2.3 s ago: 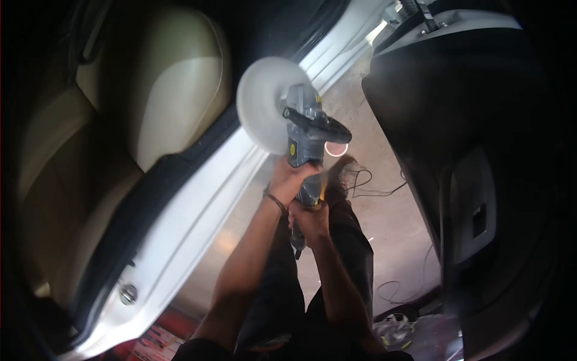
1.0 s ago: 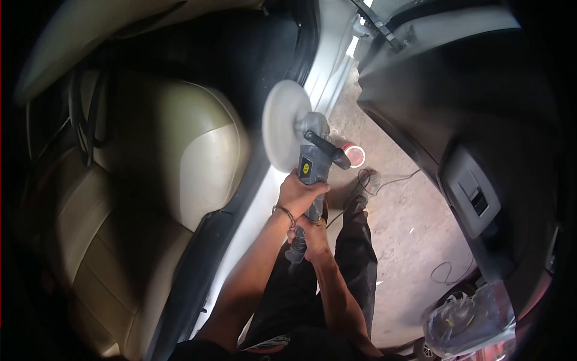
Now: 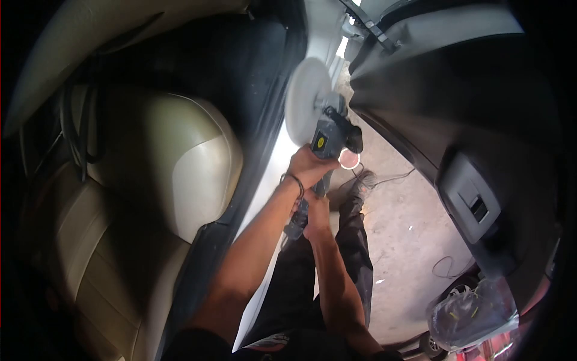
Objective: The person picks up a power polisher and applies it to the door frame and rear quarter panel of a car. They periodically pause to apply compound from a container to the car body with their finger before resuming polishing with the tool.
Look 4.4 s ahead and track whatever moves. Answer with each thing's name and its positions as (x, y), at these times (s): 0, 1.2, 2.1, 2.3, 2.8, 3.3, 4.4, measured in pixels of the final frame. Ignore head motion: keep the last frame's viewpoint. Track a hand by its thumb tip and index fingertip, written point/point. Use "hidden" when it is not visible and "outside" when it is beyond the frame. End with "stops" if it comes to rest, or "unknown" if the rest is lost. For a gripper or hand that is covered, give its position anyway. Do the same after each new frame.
gray power polisher with white pad: (331, 132) (332, 159) (325, 207) (332, 185) (296, 271) (312, 251) (320, 266)
left hand: (336, 165)/(323, 157) (346, 191)/(332, 183) (351, 223)/(349, 211) (352, 195)/(351, 188) (329, 282)/(327, 270) (343, 264)/(343, 253) (347, 278)/(343, 270)
right hand: (305, 191)/(301, 197) (324, 220)/(323, 226) (364, 247)/(367, 247) (365, 227)/(370, 227) (348, 306)/(353, 305) (360, 289)/(363, 291) (371, 295)/(372, 293)

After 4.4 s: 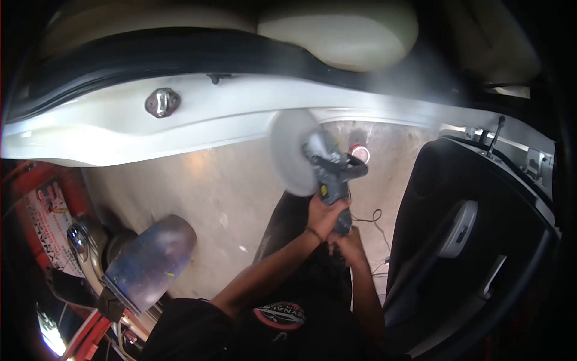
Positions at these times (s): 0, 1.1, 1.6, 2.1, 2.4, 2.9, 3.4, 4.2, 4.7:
gray power polisher with white pad: (329, 173) (365, 159) (372, 158) (367, 161) (374, 157) (360, 167) (375, 158) (363, 169) (372, 174)
left hand: (347, 202)/(340, 195) (376, 177)/(374, 178) (381, 176)/(379, 177) (378, 178)/(376, 178) (384, 172)/(381, 174) (371, 185)/(369, 184) (383, 175)/(381, 176) (371, 188)/(372, 189) (378, 196)/(377, 195)
right hand: (328, 237)/(328, 237) (362, 210)/(364, 214) (367, 207)/(368, 212) (366, 211)/(367, 214) (370, 204)/(371, 208) (361, 218)/(361, 220) (368, 206)/(369, 211) (358, 216)/(360, 217) (360, 219)/(362, 221)

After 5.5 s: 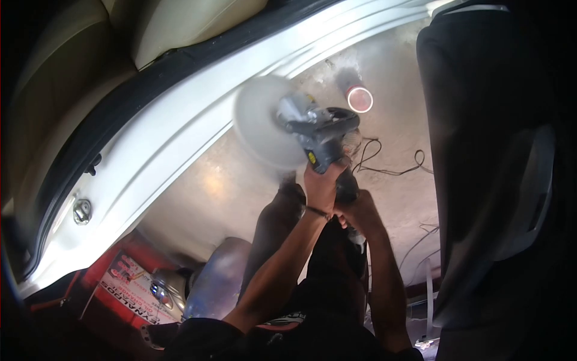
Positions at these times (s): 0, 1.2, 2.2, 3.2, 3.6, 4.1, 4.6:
gray power polisher with white pad: (316, 136) (278, 175) (111, 322) (113, 337) (87, 310) (69, 307) (74, 308)
left hand: (344, 163)/(339, 153) (304, 209)/(306, 195) outside/(142, 348) outside/(118, 348) (100, 347)/(92, 325) (74, 334)/(71, 320) (82, 329)/(79, 314)
right hand: (331, 206)/(336, 209) (296, 254)/(299, 256) (184, 359)/(184, 356) outside/(157, 350) (142, 350)/(143, 344) (114, 344)/(115, 334) (116, 337)/(113, 326)

